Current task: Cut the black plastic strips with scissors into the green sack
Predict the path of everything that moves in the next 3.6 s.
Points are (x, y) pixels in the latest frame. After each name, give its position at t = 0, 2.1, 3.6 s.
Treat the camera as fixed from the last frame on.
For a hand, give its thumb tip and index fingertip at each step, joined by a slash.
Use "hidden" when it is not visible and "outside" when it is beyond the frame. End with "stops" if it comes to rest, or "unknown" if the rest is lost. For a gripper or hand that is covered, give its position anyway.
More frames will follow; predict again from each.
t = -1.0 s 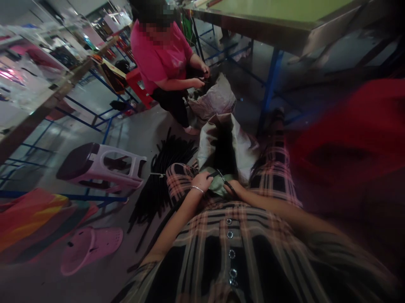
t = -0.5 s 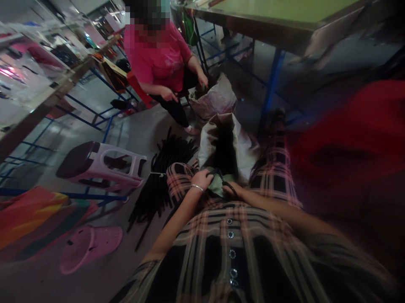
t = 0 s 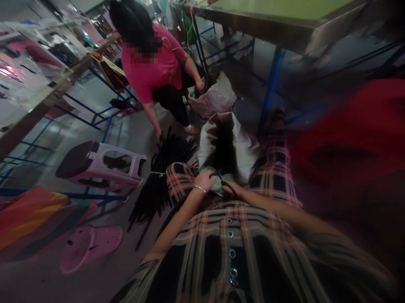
black-handled scissors: (226, 184) (229, 178) (238, 169)
black plastic strip: (215, 174) (207, 164) (180, 155)
left hand: (215, 176)/(214, 176) (197, 166)/(203, 162) (185, 158)/(182, 153)
right hand: (223, 188)/(223, 191) (227, 184)/(228, 187) (229, 168)/(234, 171)

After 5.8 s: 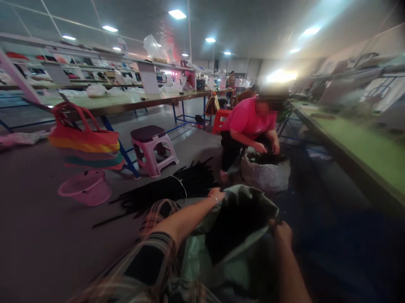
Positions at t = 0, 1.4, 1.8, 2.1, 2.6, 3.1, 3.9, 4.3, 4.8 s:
black-handled scissors: (277, 221) (269, 216) (290, 209) (307, 204) (296, 211) (293, 206) (297, 217) (298, 218) (304, 220)
black plastic strip: (221, 189) (228, 186) (225, 172) (221, 161) (224, 177) (233, 191) (234, 195) stops
green woven sack: (233, 231) (238, 219) (243, 209) (249, 197) (245, 203) (245, 198) (242, 195) (243, 197) (245, 198)
left hand: (225, 193)/(223, 195) (229, 191)/(226, 192) (226, 177)/(225, 179) (223, 166)/(222, 168) (225, 181)/(223, 180) (232, 193)/(230, 192) (231, 198)/(228, 197) stops
right hand: (270, 220)/(274, 223) (259, 220)/(267, 225) (279, 208)/(282, 211) (292, 203)/(293, 203) (290, 208)/(292, 211) (286, 207)/(291, 209) (289, 216)/(291, 219) (292, 213)/(293, 216) (299, 211)/(299, 215)

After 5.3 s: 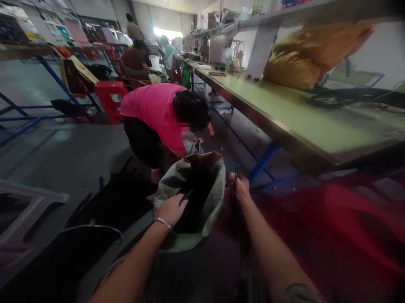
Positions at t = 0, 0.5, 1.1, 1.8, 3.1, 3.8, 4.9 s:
black-handled scissors: (236, 178) (205, 190) (202, 203) hidden (205, 206) stops
left hand: (186, 200)/(185, 199) (186, 201)/(186, 200) (189, 196)/(191, 195) (189, 201)/(192, 200) (189, 198)/(191, 199) (194, 202)/(195, 203) (190, 200)/(191, 200)
right hand: (232, 174)/(233, 176) (201, 194)/(199, 197) (200, 207)/(199, 211) unknown

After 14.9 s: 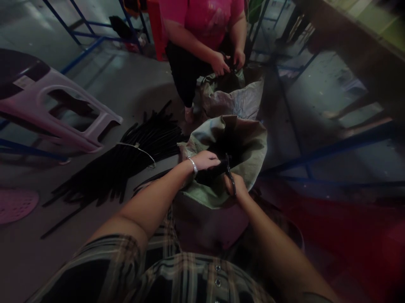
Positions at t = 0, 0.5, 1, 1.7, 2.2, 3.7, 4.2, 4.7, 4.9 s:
left hand: (220, 163)/(218, 166) (218, 161)/(216, 163) (222, 161)/(221, 160) stops

